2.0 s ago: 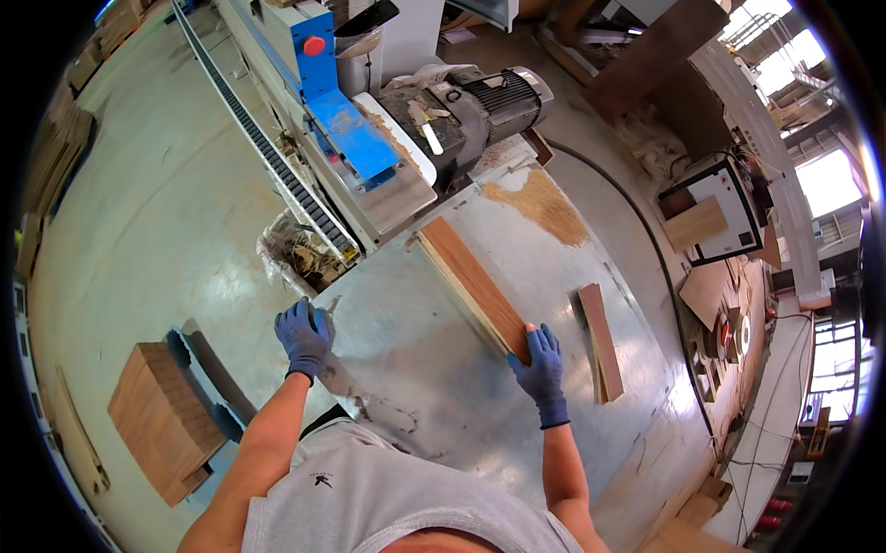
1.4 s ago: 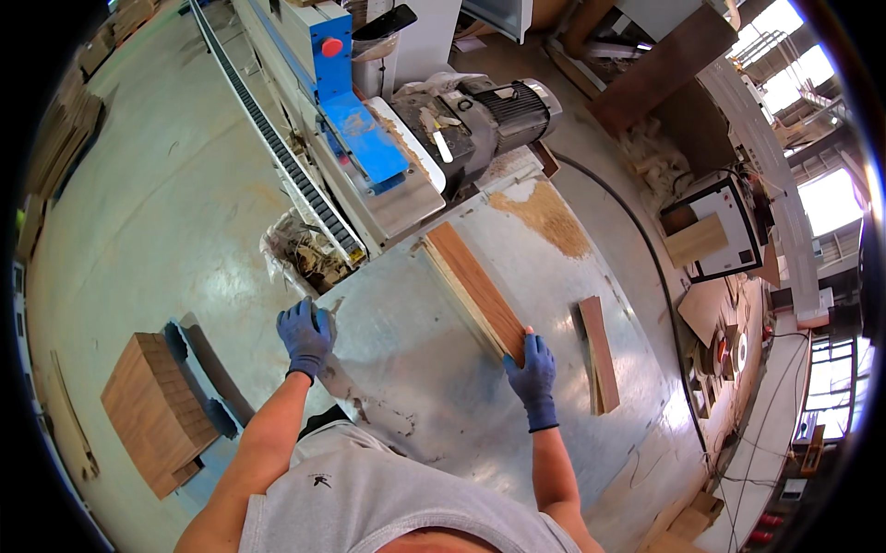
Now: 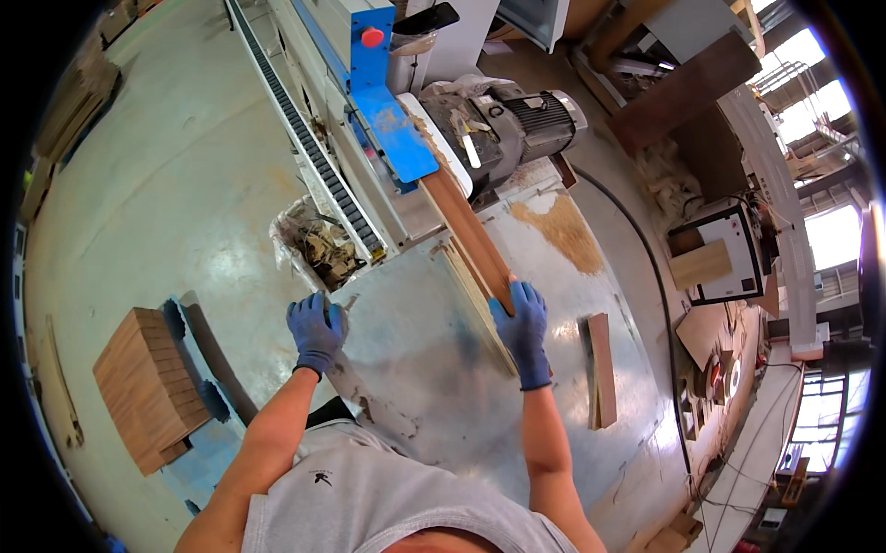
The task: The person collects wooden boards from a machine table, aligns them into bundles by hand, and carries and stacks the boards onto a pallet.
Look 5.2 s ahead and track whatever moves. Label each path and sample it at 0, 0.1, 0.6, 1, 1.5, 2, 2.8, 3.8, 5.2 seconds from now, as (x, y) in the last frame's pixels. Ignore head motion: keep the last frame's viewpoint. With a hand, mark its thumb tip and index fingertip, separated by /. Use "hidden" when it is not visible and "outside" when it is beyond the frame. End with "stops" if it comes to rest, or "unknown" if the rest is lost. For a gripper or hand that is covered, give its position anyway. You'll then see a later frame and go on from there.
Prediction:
wood-grain board: (468, 232) (484, 264) (514, 297) (490, 344) (434, 393) (415, 379) (270, 256) (214, 350) (578, 371)
thin edge-banding strip: hidden hidden hidden hidden hidden (472, 398) (391, 375) (298, 206) hidden
left hand: (335, 307)/(325, 293) (335, 307)/(325, 293) (335, 305)/(325, 294) (360, 313)/(358, 295) (424, 374)/(432, 369) (412, 339)/(427, 350) (206, 220)/(235, 215) (176, 336)/(190, 330) (403, 352)/(400, 326)
right hand: (495, 301)/(513, 276) (510, 335)/(527, 310) (534, 369)/(549, 353) (516, 428)/(539, 415) (453, 401)/(471, 384) (458, 392)/(448, 395) (579, 443)/(549, 437) (290, 217)/(304, 223) (557, 410)/(590, 395)

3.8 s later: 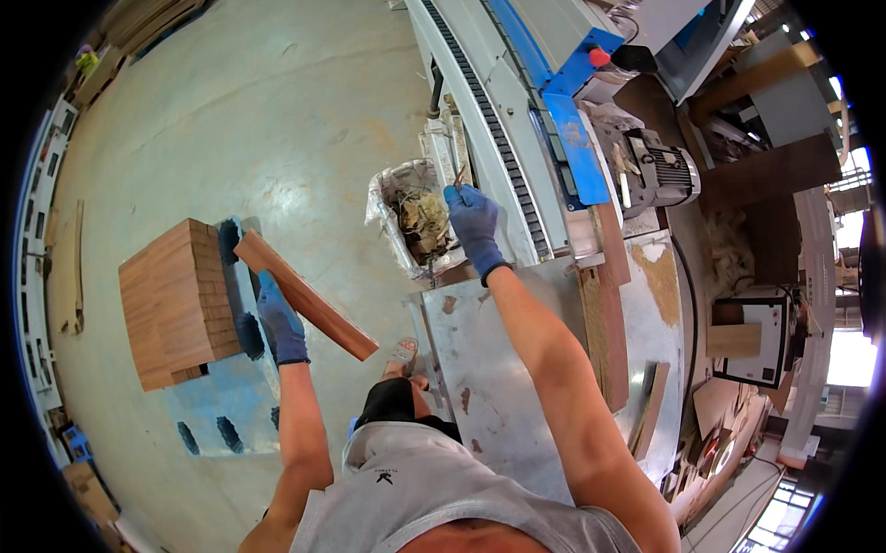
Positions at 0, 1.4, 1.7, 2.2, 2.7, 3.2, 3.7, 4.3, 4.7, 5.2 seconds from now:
wood-grain board: (305, 297) (647, 409) (655, 411) stops
wood-grain board: hidden hidden hidden (636, 246) (627, 248) (634, 339) hidden hidden hidden hidden
bundle of wooden boards: (605, 336) (605, 336) (605, 336) (605, 336) (605, 336) (605, 336) (604, 336) (551, 354) (552, 364) (531, 382)
left hand: (263, 271)/(278, 267) (522, 355)/(524, 329) (480, 331)/(484, 303) (478, 334)/(479, 304) (485, 339)/(483, 309) (486, 342)/(487, 312) (491, 340)/(491, 312) (483, 330)/(487, 307) (561, 348)/(570, 330) (554, 371)/(548, 366)
right hand: (449, 188)/(459, 198) (619, 437)/(648, 432) (646, 420)/(665, 413) (640, 383)/(664, 370) (598, 272)/(617, 262) (618, 404)/(632, 390) (612, 352)/(605, 325) (534, 378)/(563, 347) (520, 379)/(553, 357) (514, 406)/(545, 384)

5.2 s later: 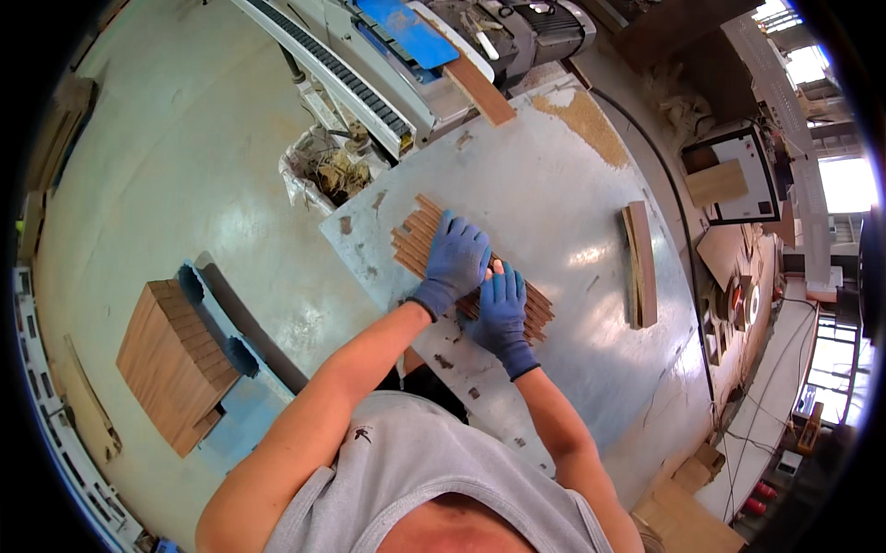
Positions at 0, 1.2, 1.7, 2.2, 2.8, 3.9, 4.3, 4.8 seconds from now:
bundle of wooden boards: (472, 274) (473, 298) (477, 301) (480, 305) (478, 300) (394, 338) (407, 329) (387, 324)
wood-grain board: (471, 76) (471, 76) (471, 76) (471, 76) (471, 76) (471, 76) (538, 188) (534, 208)
left hand: (486, 252)/(479, 249) (391, 237)/(412, 222) (402, 241)/(418, 227) (460, 266)/(459, 240) (465, 268)/(463, 249) (377, 374)/(388, 328) (387, 347)/(409, 315) (362, 341)/(380, 316)
right hand: (468, 307)/(487, 269) (466, 335)/(480, 286) (473, 335)/(484, 288) (470, 332)/(484, 288) (483, 335)/(492, 288) (401, 376)/(407, 322) (525, 267)/(554, 240) (550, 259)/(573, 240)

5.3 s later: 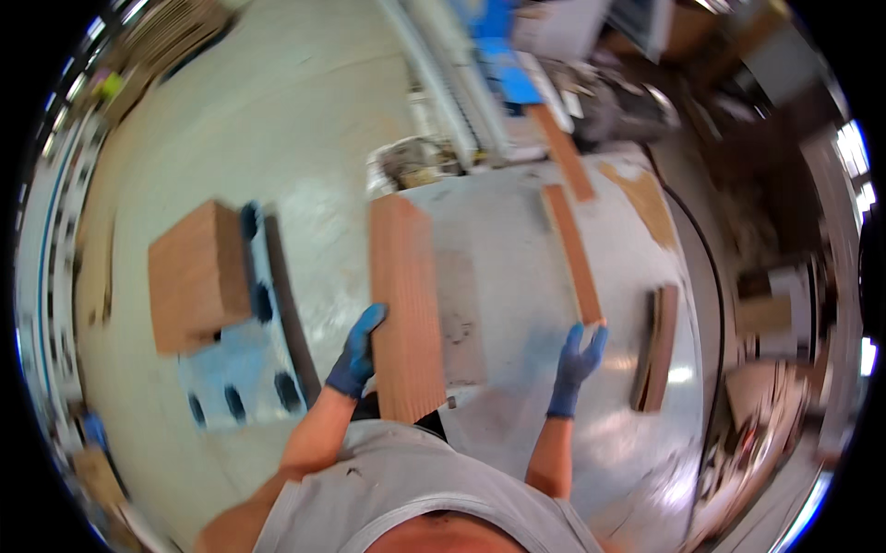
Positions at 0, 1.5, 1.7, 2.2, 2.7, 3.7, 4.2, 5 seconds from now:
bundle of wooden boards: (406, 307) (210, 347) (216, 342) stops
left hand: (373, 307)/(396, 305) (221, 354)/(227, 350) (226, 348)/(232, 343) (226, 339)/(236, 337) (225, 337)/(235, 337) (267, 367)/(275, 368) (241, 379)/(248, 382) (257, 356)/(266, 359)
right hand: (568, 324)/(590, 314) (245, 344)/(256, 329) (249, 334)/(257, 323) (255, 323)/(261, 323) (247, 324)/(253, 322) (304, 319)/(307, 316) (288, 341)/(299, 340) (364, 328)/(374, 331)

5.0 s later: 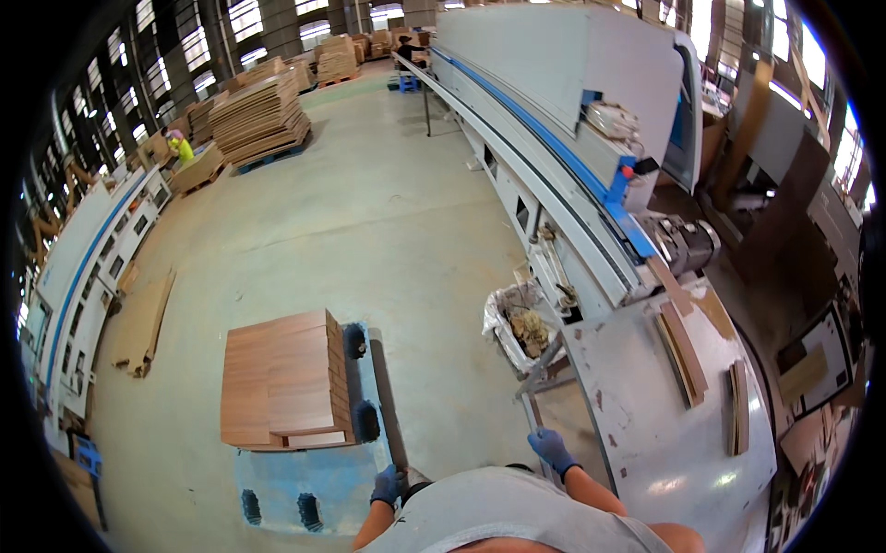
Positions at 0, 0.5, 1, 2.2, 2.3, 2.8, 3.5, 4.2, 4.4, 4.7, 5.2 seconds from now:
left hand: (392, 463)/(401, 468) (427, 495)/(420, 493) (441, 433)/(442, 438) (579, 378)/(580, 354) (585, 376)/(584, 357) (685, 387)/(682, 394) (645, 374)/(644, 362) (605, 377)/(602, 355) stops
right hand: (530, 436)/(535, 439) (609, 413)/(615, 404) (638, 450)/(652, 444) (703, 389)/(712, 384) (703, 379)/(710, 375) (694, 366)/(690, 373) (704, 377)/(698, 376) (692, 453)/(703, 450) (682, 470)/(692, 467) stops

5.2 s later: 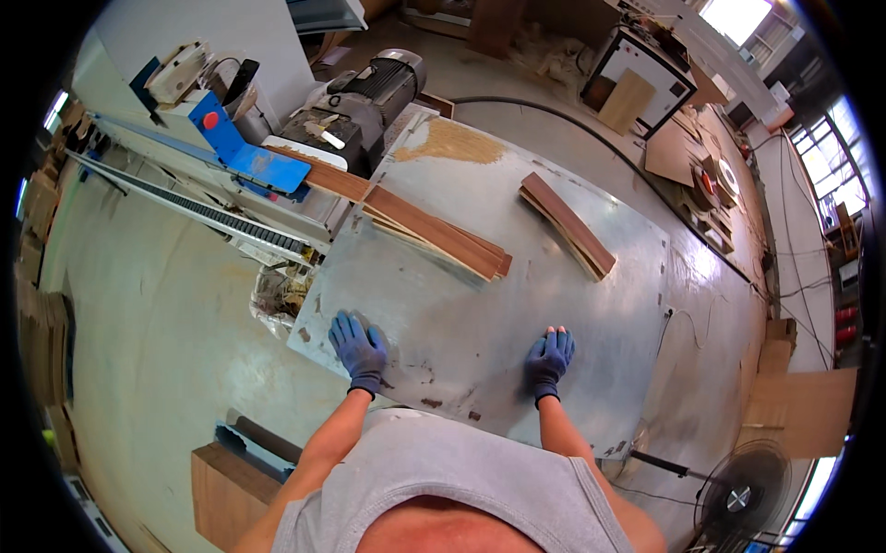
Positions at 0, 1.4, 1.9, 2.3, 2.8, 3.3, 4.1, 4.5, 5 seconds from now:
right hand: (543, 340)/(552, 328) (541, 343)/(550, 330) (543, 342)/(551, 329) (471, 298)/(472, 287) (478, 280)/(479, 278) (465, 296)/(466, 291) (474, 256)/(483, 239) (469, 259)/(484, 232) (473, 268)/(486, 241)

